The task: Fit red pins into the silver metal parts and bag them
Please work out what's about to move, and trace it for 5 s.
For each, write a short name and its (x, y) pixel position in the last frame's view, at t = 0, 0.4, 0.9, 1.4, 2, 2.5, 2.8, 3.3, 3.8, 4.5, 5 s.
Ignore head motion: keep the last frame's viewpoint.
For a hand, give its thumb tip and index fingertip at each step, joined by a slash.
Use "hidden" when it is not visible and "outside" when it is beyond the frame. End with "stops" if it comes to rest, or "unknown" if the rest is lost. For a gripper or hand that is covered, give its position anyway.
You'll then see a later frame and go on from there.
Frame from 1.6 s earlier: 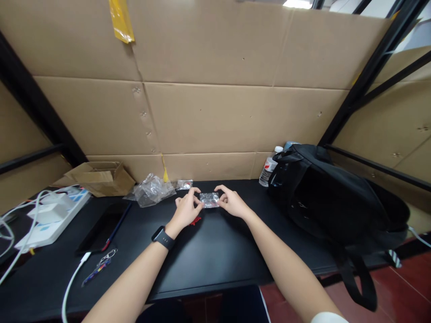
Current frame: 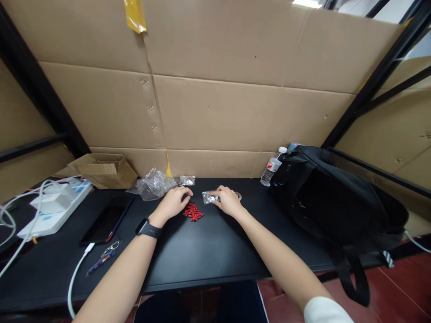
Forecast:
small clear bag with silver part: (211, 196) (203, 180) stops
round silver metal part: (238, 196) (238, 196) (235, 198) (234, 196) (215, 195) (210, 197) (209, 198) (210, 197) (215, 204) (218, 207) (218, 207)
small red pin: hidden hidden hidden (188, 198) (205, 193) (208, 196) (208, 196) (211, 197) hidden hidden hidden
left hand: (190, 197)/(193, 196) (189, 203)/(193, 203) (186, 203)/(188, 203) (189, 199)/(191, 199) (203, 193)/(204, 195) (207, 198)/(208, 200) (206, 198)/(207, 199) (208, 197)/(208, 196) (195, 199)/(199, 198) (187, 204)/(187, 206) (195, 199)/(194, 200)
right hand: (214, 201)/(209, 194) (206, 184)/(205, 179) (230, 197)/(227, 186) (236, 201)/(235, 194) (214, 203)/(214, 192) (209, 206)/(208, 192) (209, 205)/(207, 194) (212, 200)/(212, 202) (218, 201)/(218, 203) (236, 202)/(233, 195) (240, 202)/(234, 195)

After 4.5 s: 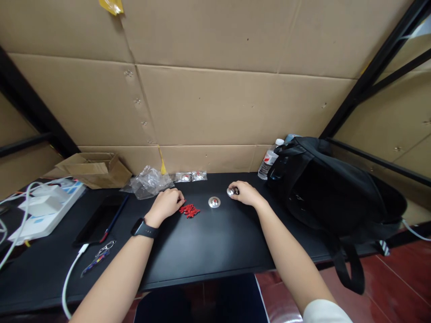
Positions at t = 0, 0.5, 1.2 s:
round silver metal part: (232, 191) (232, 191) (207, 191)
small red pin: hidden (192, 194) (202, 192)
left hand: (182, 200)/(183, 202) (191, 195)/(190, 197) (201, 193)/(201, 195)
right hand: (233, 197)/(229, 190) (236, 197)/(230, 190) (208, 200)/(207, 187)

